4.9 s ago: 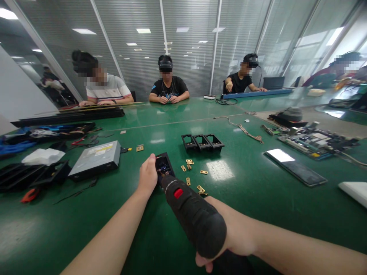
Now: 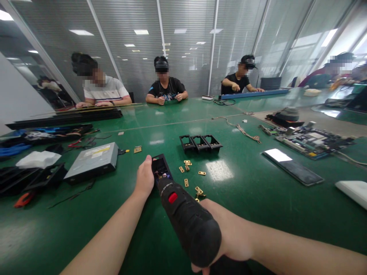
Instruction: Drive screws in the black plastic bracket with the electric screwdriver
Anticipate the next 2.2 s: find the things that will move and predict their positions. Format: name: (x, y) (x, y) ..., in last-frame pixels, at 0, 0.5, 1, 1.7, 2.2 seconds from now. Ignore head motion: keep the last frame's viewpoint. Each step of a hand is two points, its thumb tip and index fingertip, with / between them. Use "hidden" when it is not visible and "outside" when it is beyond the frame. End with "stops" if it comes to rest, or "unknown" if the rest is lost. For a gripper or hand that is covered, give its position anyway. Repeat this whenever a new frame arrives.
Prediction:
right hand: outside/(195, 256) outside/(194, 253) outside/(192, 253) outside/(193, 253) outside/(196, 249)

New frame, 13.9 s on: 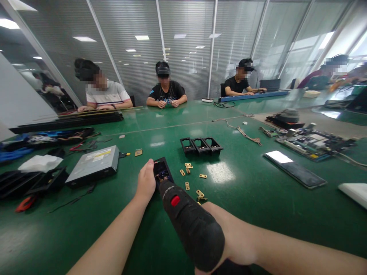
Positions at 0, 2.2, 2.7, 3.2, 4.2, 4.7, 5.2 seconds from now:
black electric screwdriver: (192, 225) (192, 223) (198, 215) (200, 211) (196, 218) stops
right hand: outside/(195, 260) (174, 214)/(172, 208) (186, 267)/(179, 208) (195, 253)/(183, 205) (190, 268)/(179, 195) (186, 271)/(176, 199) (188, 266)/(181, 205)

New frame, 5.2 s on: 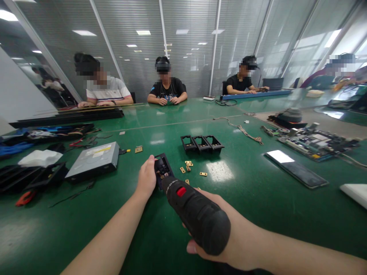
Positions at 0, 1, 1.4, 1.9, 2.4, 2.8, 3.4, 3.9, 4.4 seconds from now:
left hand: (152, 153)/(160, 163) (152, 154)/(159, 163) (152, 154)/(160, 163) (152, 153)/(160, 162) (152, 155)/(160, 158) (149, 154)/(161, 158) (155, 159)/(163, 160) stops
right hand: (186, 262)/(180, 201) (186, 263)/(180, 205) (190, 261)/(188, 229) (192, 268)/(193, 239) (183, 270)/(190, 235) (190, 266)/(188, 235) (184, 259)/(188, 231) (187, 260)/(189, 231) (187, 259)/(188, 228)

